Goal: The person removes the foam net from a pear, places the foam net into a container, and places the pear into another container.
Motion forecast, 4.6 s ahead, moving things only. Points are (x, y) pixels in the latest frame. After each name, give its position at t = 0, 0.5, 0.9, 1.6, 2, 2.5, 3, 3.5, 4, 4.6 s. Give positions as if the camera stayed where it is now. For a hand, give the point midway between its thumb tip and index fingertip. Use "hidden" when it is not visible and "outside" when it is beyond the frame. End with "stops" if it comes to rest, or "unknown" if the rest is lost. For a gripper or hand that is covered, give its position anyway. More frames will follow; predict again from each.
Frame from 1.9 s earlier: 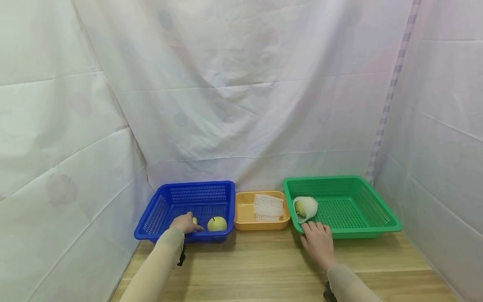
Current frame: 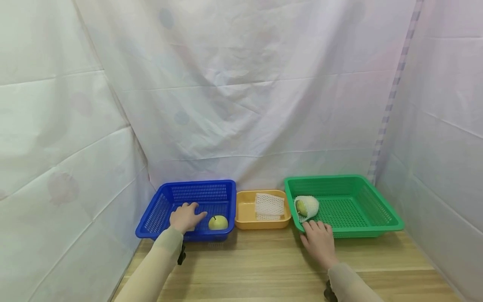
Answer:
left hand: (201, 211) (213, 212) (226, 224) (229, 232) stops
right hand: (303, 232) (303, 232) (303, 233) (303, 233) (303, 232) (303, 232) (302, 233) (301, 233) (301, 225) (307, 208)

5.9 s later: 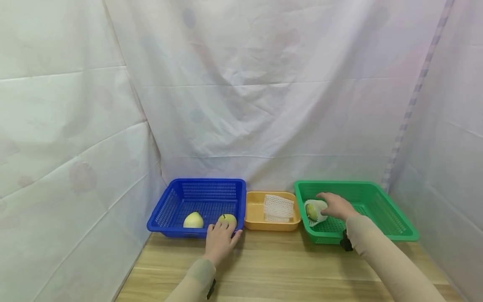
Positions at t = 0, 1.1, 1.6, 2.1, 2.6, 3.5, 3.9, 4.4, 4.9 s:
right hand: (320, 205) (315, 213) (318, 212) (320, 211) (322, 208) (325, 209) (324, 208) (326, 212) (324, 215)

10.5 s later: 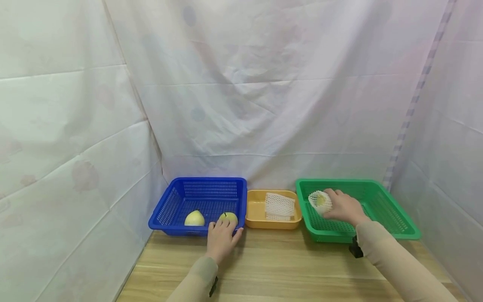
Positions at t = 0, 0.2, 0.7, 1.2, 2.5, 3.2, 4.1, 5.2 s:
yellow-green pear: (321, 201) (321, 202) (320, 202) (318, 202) (311, 203) (307, 204) (305, 206) (295, 211)
white foam net: (321, 203) (320, 203) (318, 204) (317, 204) (311, 204) (306, 206) (305, 208) (295, 213)
right hand: (325, 205) (324, 205) (323, 206) (321, 205) (314, 205) (309, 207) (306, 209) (295, 212)

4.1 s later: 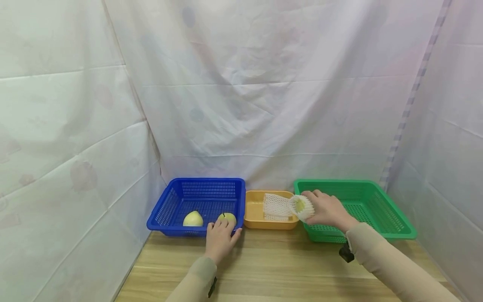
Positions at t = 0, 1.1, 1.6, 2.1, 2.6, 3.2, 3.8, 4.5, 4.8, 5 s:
yellow-green pear: (303, 206) (293, 211) (288, 214) (284, 220) (279, 227) (276, 238) (273, 242) stops
white foam net: (303, 208) (294, 213) (289, 216) (284, 221) (279, 228) (275, 240) (273, 244) stops
left hand: (237, 232) (237, 232) (237, 232) (237, 232) (237, 232) (237, 231) (237, 231) (241, 228) (251, 230) (259, 236)
right hand: (304, 209) (293, 212) (290, 215) (286, 221) (282, 229) (279, 240) (277, 244) stops

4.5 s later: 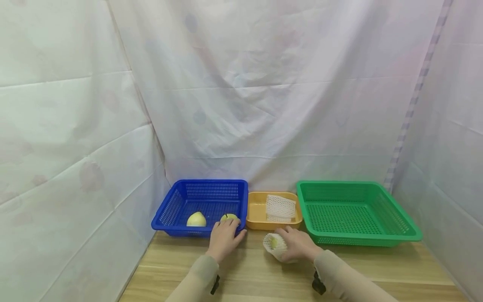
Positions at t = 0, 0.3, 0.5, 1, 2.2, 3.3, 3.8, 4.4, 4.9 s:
left hand: (243, 229) (253, 230) (261, 237) (273, 247) (278, 250) (278, 250) (279, 252) (275, 251) (274, 251)

